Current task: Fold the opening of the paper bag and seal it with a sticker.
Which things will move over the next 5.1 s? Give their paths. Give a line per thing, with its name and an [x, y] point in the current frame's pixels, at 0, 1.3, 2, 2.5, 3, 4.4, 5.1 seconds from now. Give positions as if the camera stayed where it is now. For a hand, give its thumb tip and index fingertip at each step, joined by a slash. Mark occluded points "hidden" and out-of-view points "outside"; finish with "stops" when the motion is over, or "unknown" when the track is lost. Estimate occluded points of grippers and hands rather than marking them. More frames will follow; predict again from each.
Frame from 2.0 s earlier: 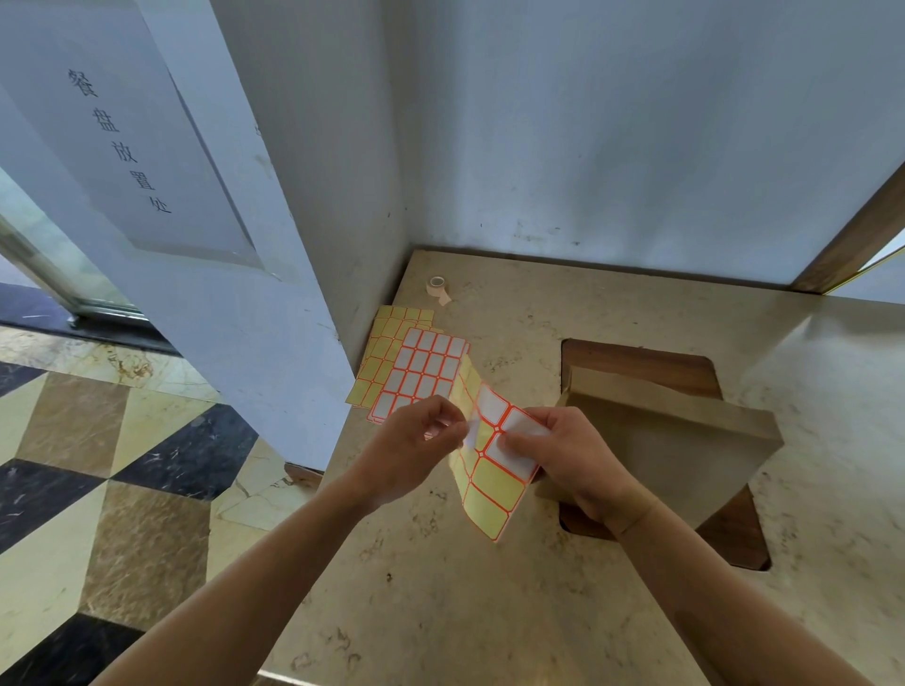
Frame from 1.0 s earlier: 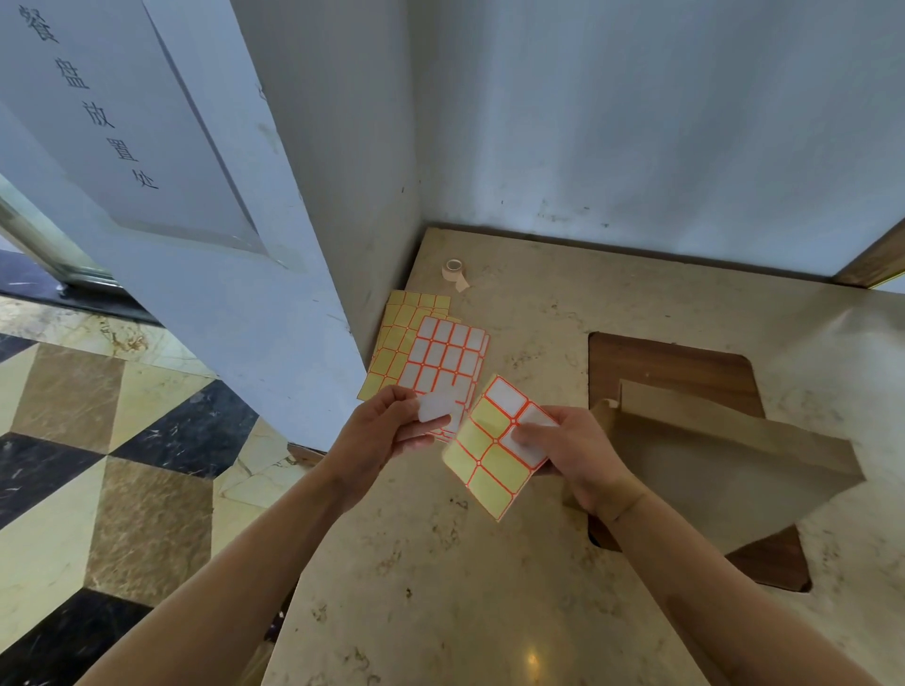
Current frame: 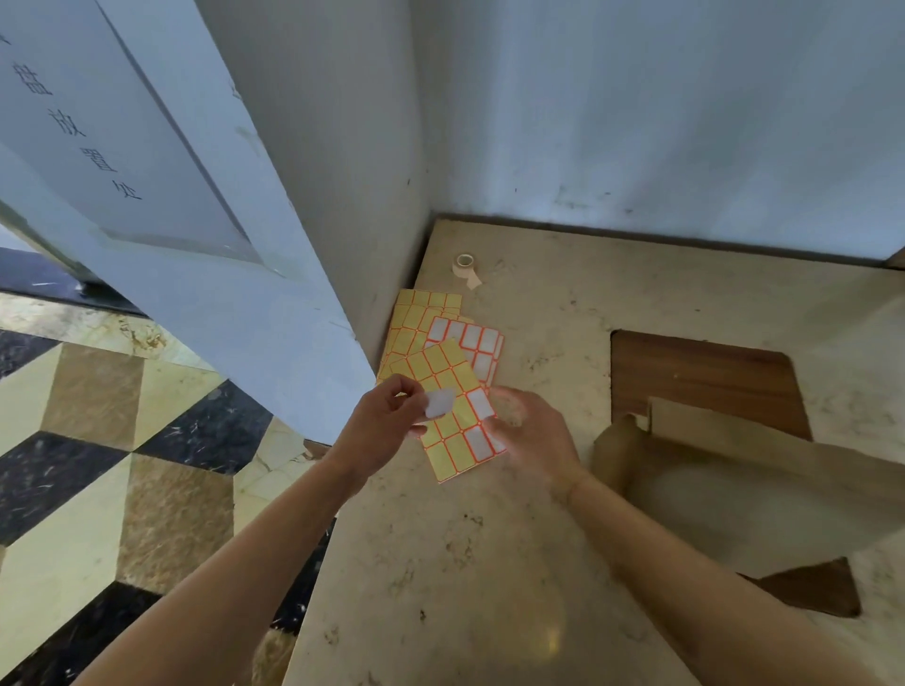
brown paper bag: [749, 488] [683, 489] [716, 510] [733, 518] [725, 516] [721, 514] [703, 509]
small white sticker: [440, 405] [753, 405] [784, 483] [795, 512] [785, 522] [758, 521] [771, 506]
left hand: [427, 397]/[427, 407] [755, 400]/[748, 395] [794, 478]/[754, 468] [811, 509]/[767, 495] [785, 519]/[774, 517] [724, 546]/[755, 491] [706, 501]/[727, 481]
right hand: [485, 417]/[483, 390] [806, 504]/[780, 482] [805, 529]/[794, 525] [812, 538]/[791, 542] [808, 544]/[790, 533] [812, 558]/[780, 532] [798, 537]/[775, 516]

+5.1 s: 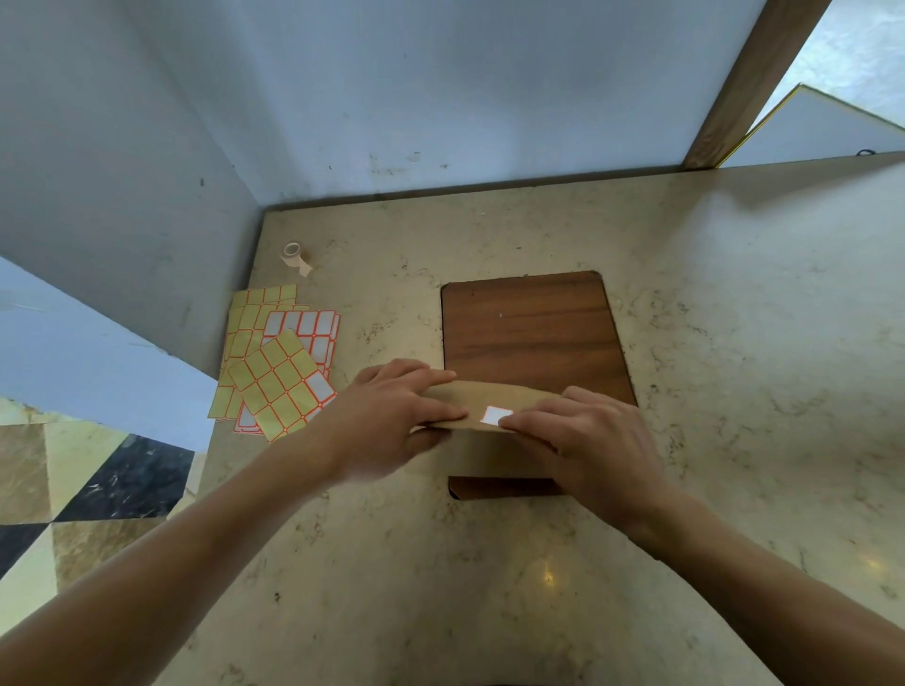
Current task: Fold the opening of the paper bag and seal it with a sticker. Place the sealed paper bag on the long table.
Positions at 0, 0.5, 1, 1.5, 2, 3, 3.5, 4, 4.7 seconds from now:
brown paper bag: [492, 431] [495, 431] [496, 432] [483, 429] [398, 395] outside hidden hidden hidden
left hand: [449, 426]/[475, 403] [422, 396]/[427, 387] [404, 388]/[403, 379] [377, 370]/[375, 362] [226, 299]/[225, 296] unknown
right hand: [517, 437]/[502, 424] [575, 404]/[561, 389] [596, 394]/[595, 385] [589, 369]/[585, 356] [545, 269]/[548, 252] outside unknown

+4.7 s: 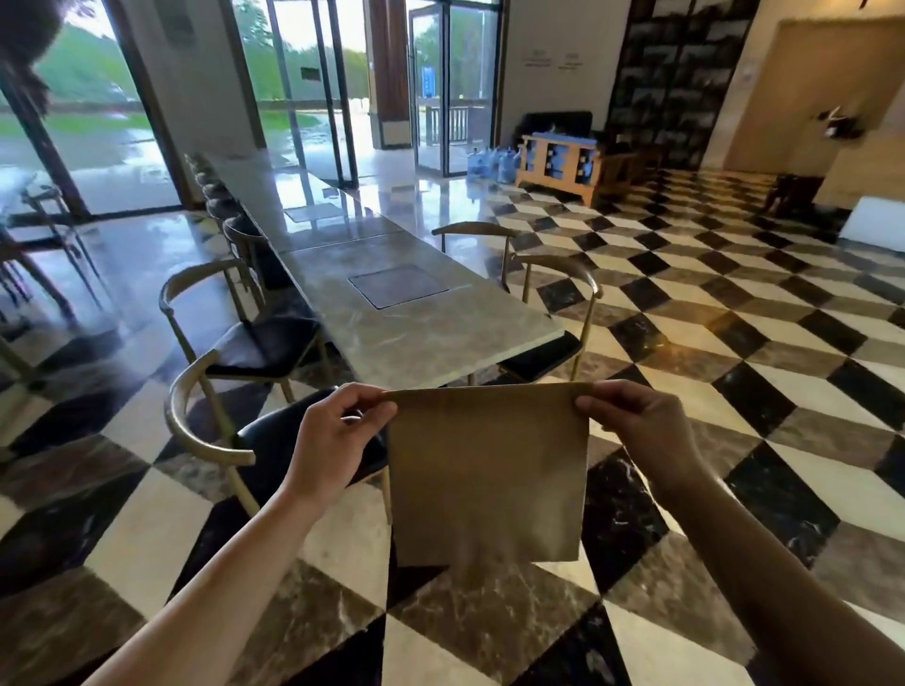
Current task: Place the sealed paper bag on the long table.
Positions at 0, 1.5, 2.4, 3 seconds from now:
brown paper bag: [488, 472] [445, 268] [436, 274] [433, 278]
left hand: [396, 403]/[398, 396] [403, 257]/[403, 248] [401, 273]/[400, 267] [401, 277]/[399, 272]
right hand: [579, 395]/[575, 385] [474, 243]/[472, 240] [457, 261]/[455, 253] [455, 265]/[452, 259]

